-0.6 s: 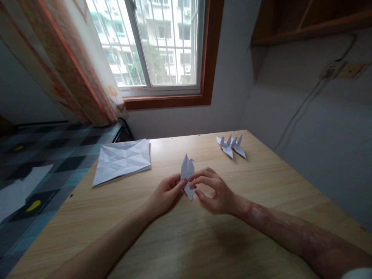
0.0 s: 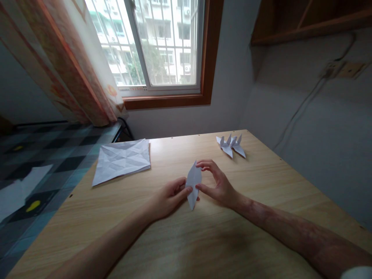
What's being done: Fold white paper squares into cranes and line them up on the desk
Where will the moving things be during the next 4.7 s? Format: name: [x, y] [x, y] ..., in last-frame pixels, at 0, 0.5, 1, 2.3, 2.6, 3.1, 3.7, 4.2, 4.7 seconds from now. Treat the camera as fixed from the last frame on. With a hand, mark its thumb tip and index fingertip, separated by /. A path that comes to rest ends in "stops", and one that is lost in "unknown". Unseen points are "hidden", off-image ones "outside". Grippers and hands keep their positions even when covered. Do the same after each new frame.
white paper crane: [194, 183] [193, 179] [194, 178] [191, 176] [188, 175] [189, 177] [190, 172] [193, 160] [213, 147]
left hand: [193, 189]/[196, 191] [194, 188]/[193, 189] [191, 183]/[186, 180] [188, 178]/[189, 182] [185, 175]/[187, 178] [185, 176]/[185, 175] [182, 179]/[184, 181] [180, 174]/[179, 167] [181, 177]/[180, 170]
right hand: [197, 185]/[196, 167] [192, 188]/[191, 178] [195, 181]/[195, 184] [193, 185]/[193, 183] [194, 184]/[189, 179] [196, 177]/[197, 179] [201, 170]/[200, 176] [204, 167]/[200, 160] [210, 160]/[213, 149]

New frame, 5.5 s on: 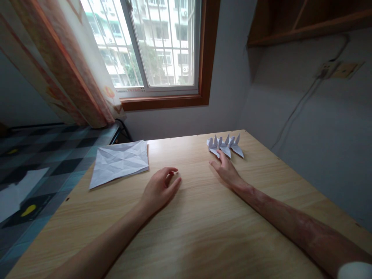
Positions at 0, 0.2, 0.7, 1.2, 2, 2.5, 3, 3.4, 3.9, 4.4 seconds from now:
creased white paper square: [120, 162] [120, 162] [120, 162] [120, 162] [120, 162] [121, 156] [121, 155] [125, 158] [165, 174] [175, 182]
left hand: [180, 179]/[179, 173] [180, 178]/[179, 173] [180, 178]/[178, 174] [180, 179]/[179, 175] [167, 169]/[165, 161] [137, 172]/[136, 165] [139, 173]/[139, 163] [129, 162]/[134, 157] [184, 189]/[186, 183] [179, 195]/[176, 172]
right hand: [211, 160]/[216, 150] [211, 160]/[216, 150] [213, 159]/[217, 150] [211, 162]/[211, 153] [197, 190]/[187, 175] [197, 190]/[187, 175] [197, 190]/[187, 176] [197, 190]/[187, 176] [203, 171]/[199, 159] [198, 187]/[190, 172]

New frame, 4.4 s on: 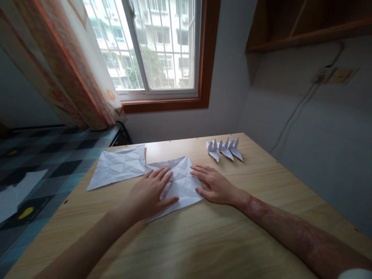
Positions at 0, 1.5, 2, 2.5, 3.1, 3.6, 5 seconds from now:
creased white paper square: [174, 185] [184, 188] [181, 185] [179, 185] [179, 182] [185, 181] [186, 189]
right hand: [197, 190]/[189, 175] [200, 181]/[200, 184] [204, 212]/[189, 188] [202, 190]/[196, 175] [194, 194]/[188, 173] [194, 196]/[190, 177] [196, 193]/[186, 187]

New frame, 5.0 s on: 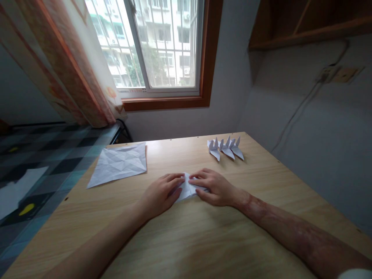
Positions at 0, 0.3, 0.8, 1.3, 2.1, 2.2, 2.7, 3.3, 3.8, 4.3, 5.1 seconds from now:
creased white paper square: [187, 188] [190, 188] [188, 183] [185, 177] [183, 172] [189, 174] [192, 177] [185, 181] stops
left hand: [180, 189]/[187, 183] [179, 195]/[190, 193] [182, 193]/[189, 191] [176, 185]/[181, 183] [168, 170]/[162, 173] [168, 171]/[163, 175] [176, 184]/[183, 176] [182, 191]/[188, 180] [182, 192]/[187, 179] [184, 191]/[188, 175] [183, 191]/[187, 174]
right hand: [197, 192]/[186, 186] [204, 186]/[190, 188] [201, 190]/[192, 190] [198, 179]/[195, 179] [201, 172]/[202, 173] [204, 169]/[205, 168] [203, 176]/[203, 160] [199, 186]/[186, 181] [196, 192]/[184, 181] [199, 177]/[197, 183] [200, 179]/[206, 190]

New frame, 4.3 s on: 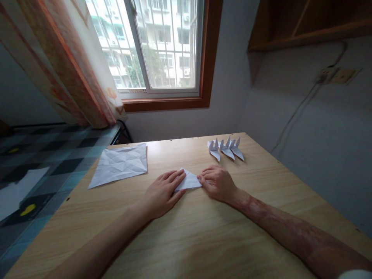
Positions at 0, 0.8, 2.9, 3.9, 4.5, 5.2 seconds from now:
creased white paper square: [188, 181] [187, 180] [195, 175] [193, 177] [188, 180] [187, 184]
left hand: [184, 191]/[188, 175] [184, 191]/[187, 174] [186, 188]/[189, 177] [180, 181]/[181, 175] [179, 180]/[176, 163] [177, 178]/[183, 174]
right hand: [200, 178]/[198, 183] [201, 179]/[207, 190] [191, 183]/[191, 177] unknown

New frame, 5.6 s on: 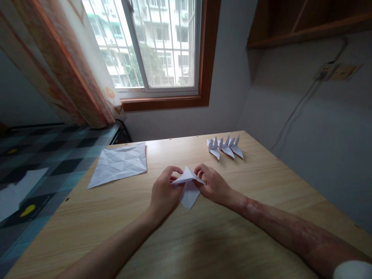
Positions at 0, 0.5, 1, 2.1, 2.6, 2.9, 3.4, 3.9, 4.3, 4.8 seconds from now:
left hand: [183, 181]/[182, 175] [181, 176]/[181, 175] [176, 177]/[178, 174] [184, 190]/[188, 188] [185, 191]/[185, 184] [177, 180]/[180, 181] [182, 185]/[187, 184] [185, 188]/[192, 182] [182, 187]/[191, 172] [181, 186]/[190, 174]
right hand: [193, 179]/[196, 177] [193, 183]/[193, 178] [197, 184]/[195, 181] [192, 200]/[187, 175] [197, 184]/[198, 182] [198, 183]/[196, 184] [197, 181]/[199, 174] [198, 182]/[195, 178] [195, 191]/[184, 182] [197, 193]/[194, 200]

